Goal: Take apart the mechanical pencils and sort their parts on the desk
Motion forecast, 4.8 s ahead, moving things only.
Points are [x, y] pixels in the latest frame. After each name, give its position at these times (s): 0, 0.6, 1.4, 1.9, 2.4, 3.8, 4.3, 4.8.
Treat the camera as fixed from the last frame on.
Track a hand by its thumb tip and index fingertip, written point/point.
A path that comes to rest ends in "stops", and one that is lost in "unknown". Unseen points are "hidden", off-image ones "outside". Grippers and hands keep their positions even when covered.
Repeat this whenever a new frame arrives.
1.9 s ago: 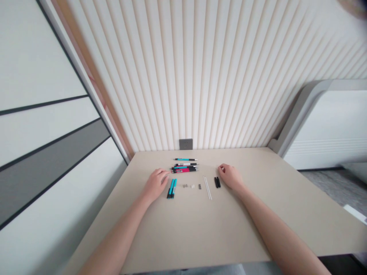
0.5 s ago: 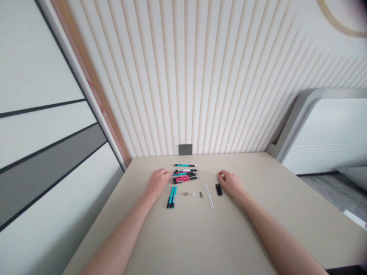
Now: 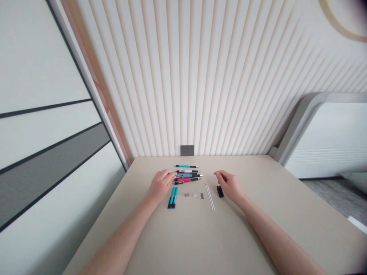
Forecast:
teal pencil barrel: [185, 175] [191, 181] [191, 182] [190, 181] [189, 182] [190, 184] stops
black pencil grip: [196, 176] [203, 182] [202, 182] [202, 181] [202, 182] [204, 183] [204, 186] [209, 186]
left hand: [175, 177]/[177, 175] [181, 183]/[184, 179] [181, 184]/[183, 181] [179, 183]/[183, 180] [181, 185]/[182, 180] [185, 188]/[186, 184] stops
right hand: [217, 173]/[214, 176] [210, 179]/[209, 189] [208, 181]/[207, 187] [209, 179]/[205, 183] [208, 179]/[206, 191] [205, 183]/[202, 179] [203, 186]/[202, 188] [203, 187]/[199, 184]

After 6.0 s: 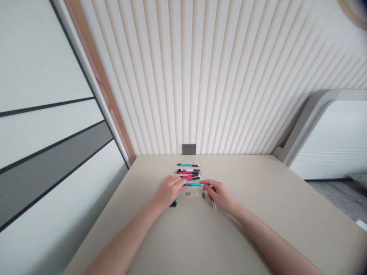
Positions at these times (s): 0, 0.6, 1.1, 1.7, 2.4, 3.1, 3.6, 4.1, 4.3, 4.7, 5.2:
teal pencil barrel: [192, 185] [191, 186] [191, 185] [191, 183] [183, 180] [174, 177] [167, 186] [165, 189] stops
black pencil grip: hidden hidden hidden hidden hidden [242, 193] [250, 194] [256, 195] [251, 195] [234, 191] [233, 190]
thin white lead tube: [202, 180] [198, 182] [198, 182] [200, 180] [204, 182] [201, 182] hidden hidden hidden hidden [231, 170]
left hand: [187, 187]/[188, 184] [187, 188]/[186, 184] [185, 186]/[186, 181] [183, 184]/[185, 181] [179, 179]/[181, 172] [172, 179]/[177, 175] [163, 190]/[168, 190] [164, 198]/[166, 198] [165, 201]/[168, 199] [167, 198]/[169, 200] [165, 194]/[162, 196]
right hand: [205, 185]/[199, 185] [199, 190]/[197, 194] [200, 189]/[199, 194] [201, 188]/[200, 190] [207, 189]/[202, 190] [202, 189]/[202, 193] [238, 172]/[238, 176] [253, 188]/[258, 191] [247, 187]/[250, 190] [232, 183]/[236, 189] [228, 175]/[228, 180]

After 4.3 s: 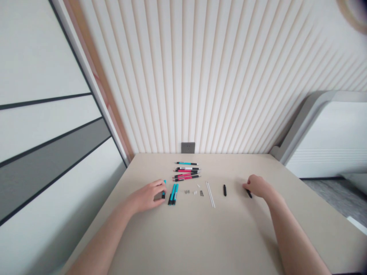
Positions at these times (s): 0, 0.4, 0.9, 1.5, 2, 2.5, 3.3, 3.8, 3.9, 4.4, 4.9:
black pencil grip: [249, 192] [232, 189] stops
thin white lead tube: hidden hidden [229, 168] [215, 170] [203, 171] [205, 173] [205, 173] [203, 178] [202, 179] [199, 181] [197, 184]
left hand: [164, 199]/[167, 197] [166, 197]/[168, 198] [164, 192]/[161, 194] [167, 192]/[169, 191] [167, 192]/[169, 191] [169, 192]/[174, 188] [174, 198]/[178, 190] [177, 207]/[179, 196] [176, 213]/[179, 198] [174, 208]/[178, 199] [175, 209]/[179, 198]
right hand: [245, 185]/[248, 188] [231, 181]/[234, 187] [226, 173]/[227, 178] [201, 184]/[199, 187] [203, 180]/[201, 183] [206, 183]/[205, 184] [205, 182]/[204, 185] [202, 187]/[198, 188] [202, 188]/[197, 188] [201, 190]/[199, 193] [199, 193]/[197, 193]

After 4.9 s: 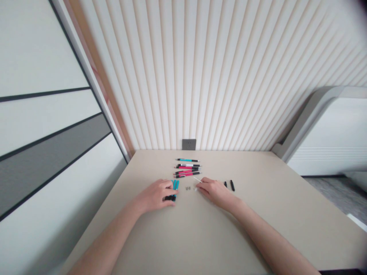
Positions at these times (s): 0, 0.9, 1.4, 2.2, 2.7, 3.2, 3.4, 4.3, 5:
black pencil grip: hidden hidden hidden [223, 178] [220, 184] [198, 196] [195, 201] [190, 187] [192, 187]
thin white lead tube: [198, 180] [189, 190] [193, 182] [218, 179] [215, 186] [218, 180] stops
left hand: [176, 205]/[179, 194] [182, 193]/[184, 194] [176, 184]/[178, 185] [187, 193]/[188, 197] [187, 194]/[187, 198] [190, 199]/[194, 196] [192, 201]/[195, 199] [185, 190]/[186, 188] [188, 191]/[186, 191]
right hand: [200, 189]/[197, 190] [196, 199]/[186, 195] [204, 184]/[198, 184] [214, 176]/[216, 185] [212, 182]/[218, 192] [198, 202]/[194, 178] [194, 208]/[192, 180] [198, 189]/[195, 187] [199, 188]/[195, 186]

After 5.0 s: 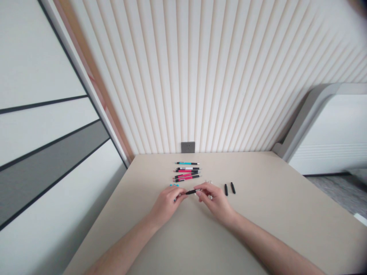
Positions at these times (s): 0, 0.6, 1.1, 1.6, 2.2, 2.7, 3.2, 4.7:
black pencil grip: [191, 192] [200, 212] [214, 195] [212, 201] [217, 201] [213, 201] [226, 180] [225, 188]
small metal pencil tip: [198, 190] [191, 197] [207, 185] [207, 189] [206, 191] stops
left hand: [187, 195]/[186, 196] [190, 200]/[188, 203] [183, 196]/[183, 201] [181, 194]/[177, 201] stops
right hand: [198, 192]/[194, 190] [194, 200]/[190, 197] [208, 184]/[209, 189] [208, 190]/[210, 196] [211, 190]/[211, 193] [208, 194]/[209, 197] [223, 178]/[223, 181] [224, 183]/[227, 189]

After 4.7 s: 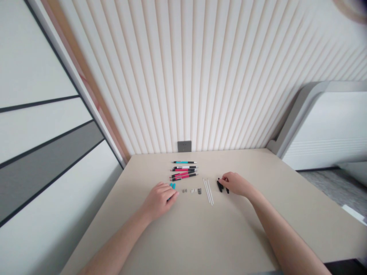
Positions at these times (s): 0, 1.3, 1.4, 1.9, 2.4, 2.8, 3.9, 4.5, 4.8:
black pencil grip: [221, 186] [224, 192] [224, 193] [224, 193] [195, 185] [186, 194] [186, 194] [185, 193] [183, 193]
left hand: [177, 193]/[174, 200] [177, 193]/[173, 199] [177, 193]/[173, 200] [177, 193]/[172, 199] [181, 196]/[182, 188] [182, 198]/[182, 196] [181, 197]/[180, 199] [179, 196]/[178, 198] [177, 194]/[175, 198]
right hand: [220, 180]/[223, 186] [219, 182]/[226, 190] [219, 183]/[226, 190] [218, 182]/[227, 190] [200, 182]/[198, 185] [191, 195]/[190, 193] [193, 195]/[193, 195] [194, 193]/[191, 194] [193, 195]/[189, 195]

